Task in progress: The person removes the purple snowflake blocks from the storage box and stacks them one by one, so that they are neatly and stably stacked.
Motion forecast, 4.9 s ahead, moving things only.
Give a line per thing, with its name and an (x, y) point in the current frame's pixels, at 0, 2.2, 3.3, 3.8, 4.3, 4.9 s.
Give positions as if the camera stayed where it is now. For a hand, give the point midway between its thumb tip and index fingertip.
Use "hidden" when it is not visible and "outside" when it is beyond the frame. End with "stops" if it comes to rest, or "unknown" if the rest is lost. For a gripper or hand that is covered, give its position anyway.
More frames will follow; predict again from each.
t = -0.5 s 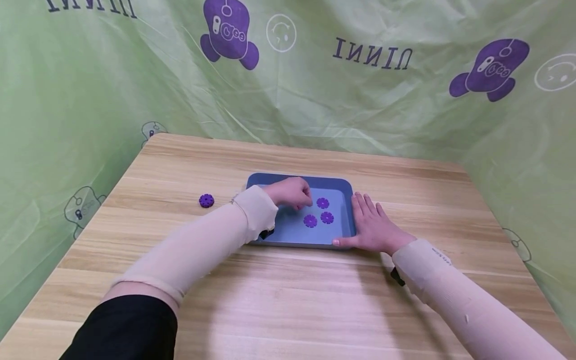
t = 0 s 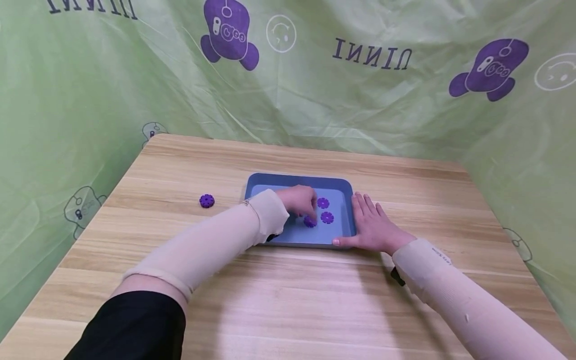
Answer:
purple snowflake block: (311, 221) (249, 187) (206, 190) (205, 194) stops
left hand: (314, 218) (245, 184) (200, 186) (200, 190) stops

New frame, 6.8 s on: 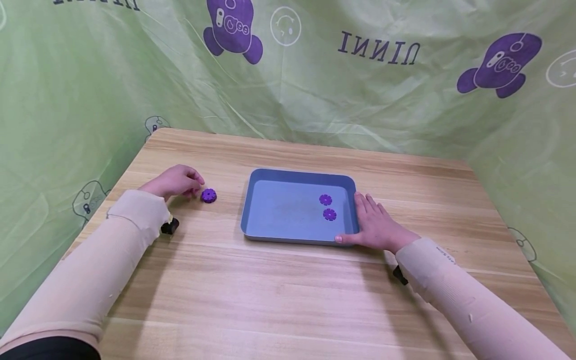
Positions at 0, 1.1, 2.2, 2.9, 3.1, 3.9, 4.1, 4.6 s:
purple snowflake block: (326, 200) (326, 200) (326, 200) (326, 200) (328, 201) (325, 193) (313, 185) (277, 178)
left hand: (199, 186) (255, 167) (321, 181) (328, 200) (327, 200) (320, 188) (310, 182) (274, 174)

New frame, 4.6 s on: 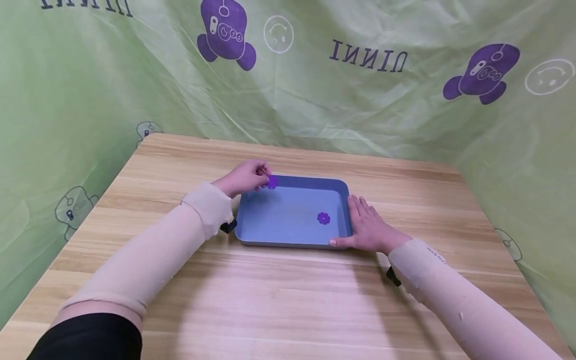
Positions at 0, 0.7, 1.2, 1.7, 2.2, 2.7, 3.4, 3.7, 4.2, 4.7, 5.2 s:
purple snowflake block: (271, 182) (221, 170) (203, 176) (201, 191) (200, 196) stops
left hand: (268, 178) (217, 167) (197, 172) (196, 187) (195, 192) (195, 194) (194, 196) (194, 195) (191, 192) (214, 169) (264, 170)

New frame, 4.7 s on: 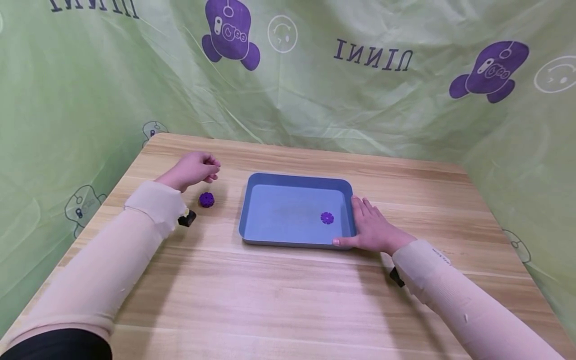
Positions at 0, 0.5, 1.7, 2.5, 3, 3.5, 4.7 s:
purple snowflake block: (327, 218) (327, 218) (327, 218) (330, 219) (324, 217) (296, 199) (211, 179)
left hand: (218, 168) (267, 169) (328, 212) (331, 219) (325, 215) (293, 196) (207, 176)

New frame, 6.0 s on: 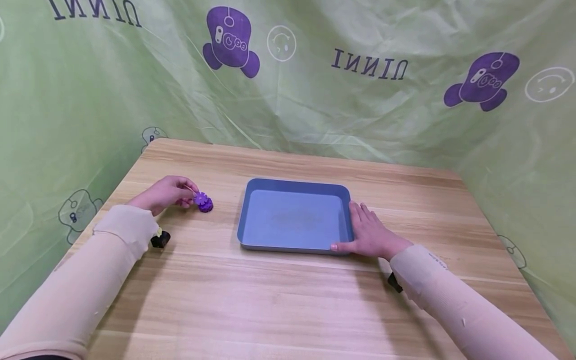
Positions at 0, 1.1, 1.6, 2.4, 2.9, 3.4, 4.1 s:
left hand: (195, 195) (197, 202) (199, 197) (211, 205) (209, 205) (207, 208) unknown

